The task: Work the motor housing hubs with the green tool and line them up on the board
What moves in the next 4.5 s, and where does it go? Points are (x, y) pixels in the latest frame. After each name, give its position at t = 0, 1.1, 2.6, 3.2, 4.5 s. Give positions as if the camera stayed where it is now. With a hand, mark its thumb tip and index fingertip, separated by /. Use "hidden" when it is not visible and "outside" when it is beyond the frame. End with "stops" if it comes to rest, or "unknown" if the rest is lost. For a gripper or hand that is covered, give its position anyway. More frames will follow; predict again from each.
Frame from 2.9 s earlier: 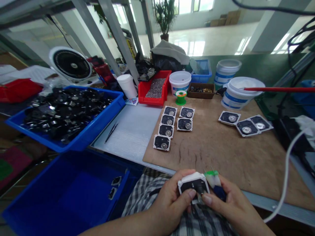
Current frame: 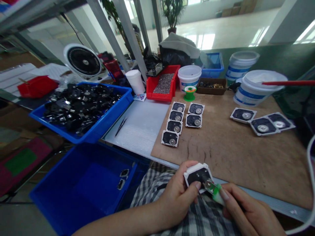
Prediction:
green-tipped hand tool: (218, 193) (217, 189) (233, 159) (217, 190) (219, 190)
black and white motor housing: (199, 178) (199, 173) (196, 168) (197, 175) (199, 175)
left hand: (199, 184)/(199, 167) (199, 176)/(198, 163) (197, 170)/(194, 155) (198, 181)/(196, 161) (201, 179)/(198, 164)
right hand: (221, 197)/(215, 198) (219, 190)/(216, 196) (226, 156)/(233, 150) (218, 190)/(220, 205) (221, 188)/(223, 204)

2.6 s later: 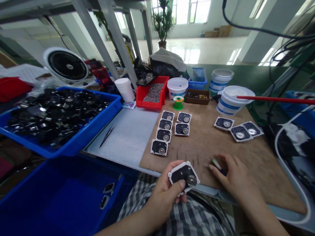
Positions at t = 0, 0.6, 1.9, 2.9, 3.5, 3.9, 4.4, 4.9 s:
green-tipped hand tool: (218, 165) (204, 199) (206, 199) (220, 154) (205, 171) (206, 171) (204, 170) (200, 166)
black and white motor housing: (184, 178) (185, 184) (187, 185) (186, 154) (187, 161) (188, 162) (188, 162) (184, 161)
left hand: (185, 180)/(183, 164) (186, 191)/(184, 170) (189, 188)/(186, 173) (189, 155)/(186, 145) (191, 160)/(187, 152) (191, 161)/(188, 153) (191, 160)/(188, 152) (189, 158)/(184, 152)
right hand: (212, 162)/(217, 156) (204, 199)/(207, 214) (207, 196)/(210, 212) (226, 149)/(213, 152) (208, 179)/(205, 163) (209, 178)/(205, 162) (207, 176)/(203, 162) (203, 169)/(199, 158)

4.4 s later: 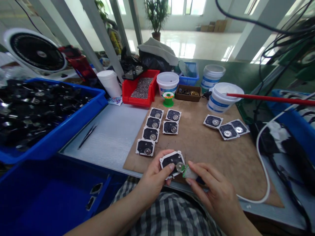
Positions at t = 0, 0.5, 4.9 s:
green-tipped hand tool: (189, 173) (185, 168) (186, 200)
black and white motor housing: (173, 165) (170, 162) (171, 142)
black and white motor housing: (213, 121) (213, 121) (170, 184)
left hand: (176, 163)/(174, 153) (175, 160)/(171, 153) (168, 193)/(169, 174)
right hand: (192, 179)/(188, 165) (188, 171)/(186, 160) (189, 215)/(185, 192)

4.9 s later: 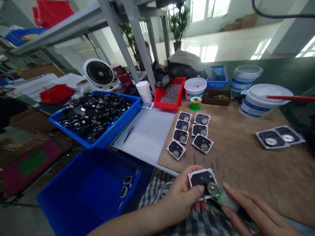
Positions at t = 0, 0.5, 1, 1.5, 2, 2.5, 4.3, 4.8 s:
green-tipped hand tool: (226, 199) (226, 202) (240, 195) (231, 197) (225, 199) (224, 195) hidden hidden
black and white motor housing: (203, 184) (203, 184) (213, 196) (204, 182) (205, 182) (200, 180) (197, 161) (196, 159)
black and white motor housing: (271, 139) (271, 139) (271, 139) (271, 139) (271, 139) (271, 139) hidden (237, 212)
left hand: (208, 188)/(205, 172) (207, 189)/(205, 172) (216, 197)/(214, 181) (208, 188)/(206, 170) (207, 189)/(206, 170) (206, 181)/(201, 167) (205, 187)/(205, 155) (226, 211)/(226, 191)
right hand: (231, 214)/(225, 191) (235, 218)/(222, 197) (226, 200)/(220, 197) (235, 202)/(226, 196) (228, 201)/(221, 201) (232, 197)/(227, 204) unknown

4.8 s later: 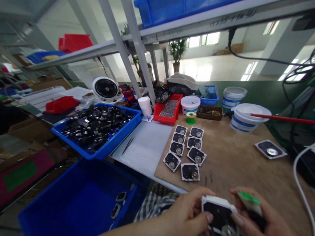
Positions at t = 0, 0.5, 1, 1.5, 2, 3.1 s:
green-tipped hand tool: hidden (231, 204) (221, 213) (220, 213) (225, 212) (221, 211)
black and white motor housing: (220, 216) (213, 218) (200, 196) (200, 196) (202, 191) (204, 190)
left hand: (215, 222)/(216, 202) (214, 224)/(217, 200) (204, 203)/(201, 183) (205, 202)/(201, 184) (205, 200)/(202, 180) (205, 194)/(204, 182)

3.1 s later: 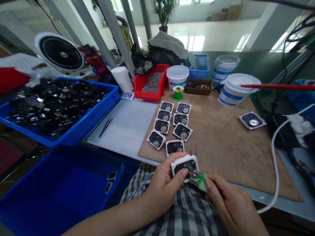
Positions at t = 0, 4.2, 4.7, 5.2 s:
green-tipped hand tool: (202, 182) hidden hidden (204, 190)
black and white motor housing: (186, 168) (203, 113) stops
black and white motor housing: (252, 121) (199, 202) (177, 179) (181, 179)
left hand: (188, 170)/(188, 157) (188, 197)/(195, 161) (183, 178)/(182, 161) (183, 179)/(182, 161)

